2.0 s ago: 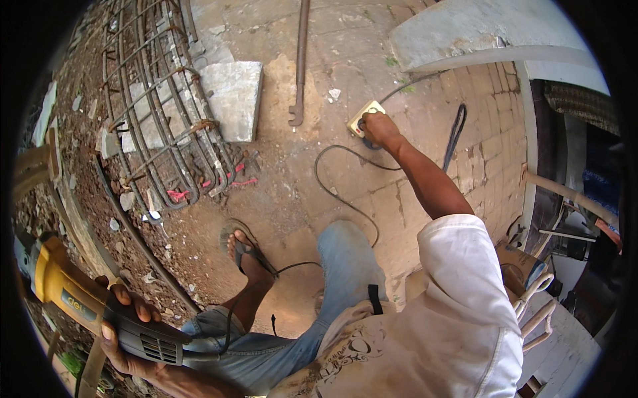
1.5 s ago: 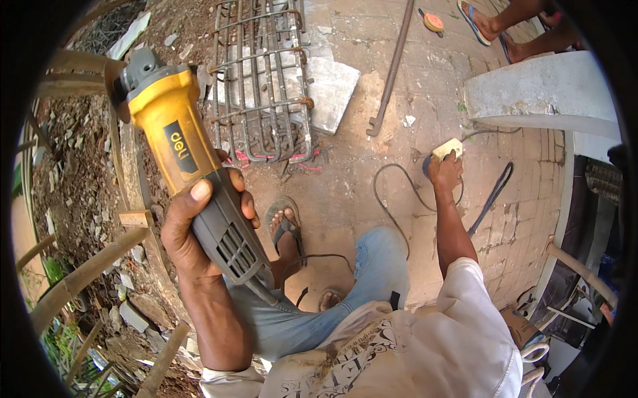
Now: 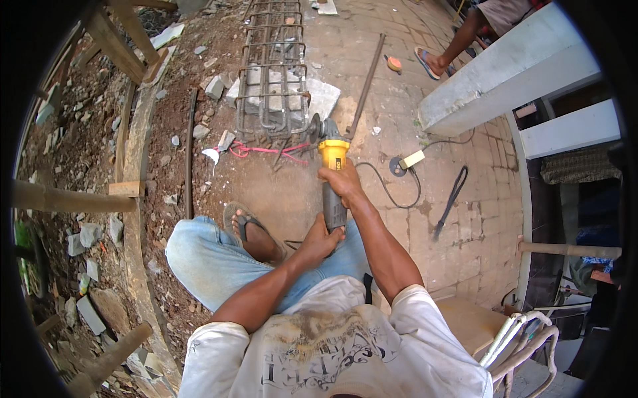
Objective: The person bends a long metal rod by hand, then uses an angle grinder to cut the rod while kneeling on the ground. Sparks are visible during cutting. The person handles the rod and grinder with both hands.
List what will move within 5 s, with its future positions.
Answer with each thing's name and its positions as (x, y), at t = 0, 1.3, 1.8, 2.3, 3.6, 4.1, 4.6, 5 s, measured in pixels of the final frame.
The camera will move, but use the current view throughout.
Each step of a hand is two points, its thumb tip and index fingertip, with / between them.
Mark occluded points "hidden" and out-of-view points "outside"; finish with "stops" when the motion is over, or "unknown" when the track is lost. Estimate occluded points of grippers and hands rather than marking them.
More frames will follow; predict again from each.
yellow and black angle grinder: (333, 169) (325, 162) (326, 160) (325, 159) (325, 157) (326, 156) (325, 154) (324, 148)
left hand: (341, 229)/(334, 219) (350, 202)/(328, 197) (351, 196)/(330, 191) (350, 193)/(329, 189) (345, 194)/(333, 192) (346, 193)/(331, 191) (344, 193)/(333, 191) (344, 185)/(337, 185)
right hand: (322, 174)/(334, 165) (314, 171)/(329, 160) (316, 168)/(330, 157) (314, 167)/(327, 157) (315, 163)/(323, 159) (314, 164)/(329, 154) (311, 160)/(326, 151) (314, 155)/(326, 145)

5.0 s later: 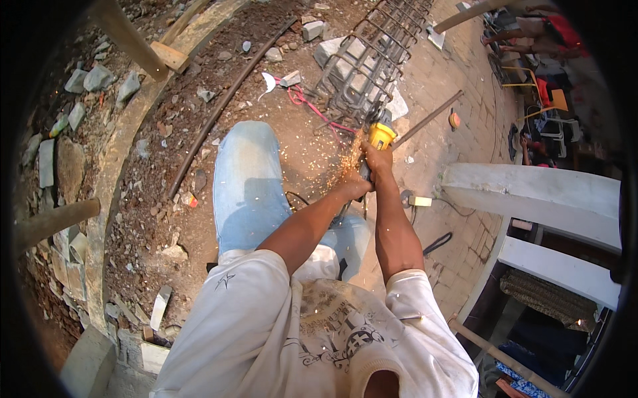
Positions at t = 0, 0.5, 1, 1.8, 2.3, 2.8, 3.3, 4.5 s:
left hand: (374, 188)/(366, 183) (372, 192)/(360, 190) (369, 195)/(357, 188) (369, 195)/(355, 189) stops

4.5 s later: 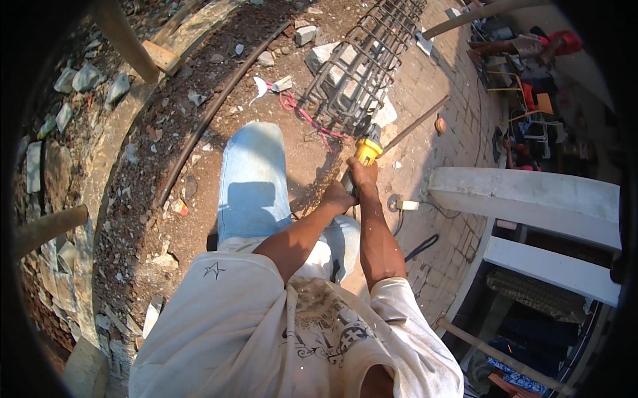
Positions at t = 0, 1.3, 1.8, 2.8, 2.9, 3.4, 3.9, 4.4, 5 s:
yellow and black angle grinder: (363, 161) (362, 160) (363, 161) (340, 179) (340, 177) (342, 176) (341, 175) stops
left hand: (360, 202)/(343, 192) (358, 202)/(341, 190) (358, 203)/(341, 192) (335, 217)/(331, 207) (335, 215)/(330, 210) (341, 213)/(331, 200) (341, 211)/(321, 198) stops
right hand: (350, 161)/(364, 161) (350, 160)/(363, 160) (349, 160)/(362, 160) (334, 178)/(343, 178) (334, 178)/(342, 178) (336, 177)/(347, 174) (335, 175)/(346, 173) stops

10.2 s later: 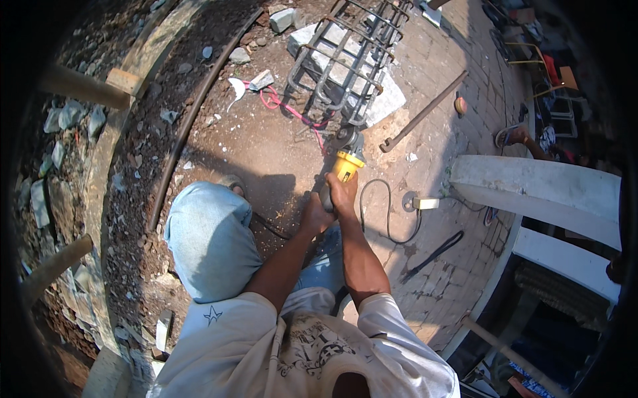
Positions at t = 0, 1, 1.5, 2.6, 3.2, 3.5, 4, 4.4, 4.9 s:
yellow and black angle grinder: (343, 173) (342, 173) (342, 172) (343, 174) (328, 184) (324, 173) (328, 159) (330, 150) (334, 144)
left hand: (338, 214)/(319, 199) (339, 212)/(320, 199) (339, 212)/(319, 197) (338, 213)/(319, 199) (325, 215)/(319, 200) (321, 216)/(306, 201) (325, 204)/(307, 186) (326, 197)/(312, 180) (334, 195)/(314, 178)
right hand: (329, 174)/(342, 168) (329, 174)/(341, 167) (329, 173)/(341, 167) (328, 174)/(340, 168) (318, 185)/(332, 179) (313, 177)/(331, 169) (315, 160)/(338, 155) (317, 154)/(337, 150) (320, 147)/(340, 143)

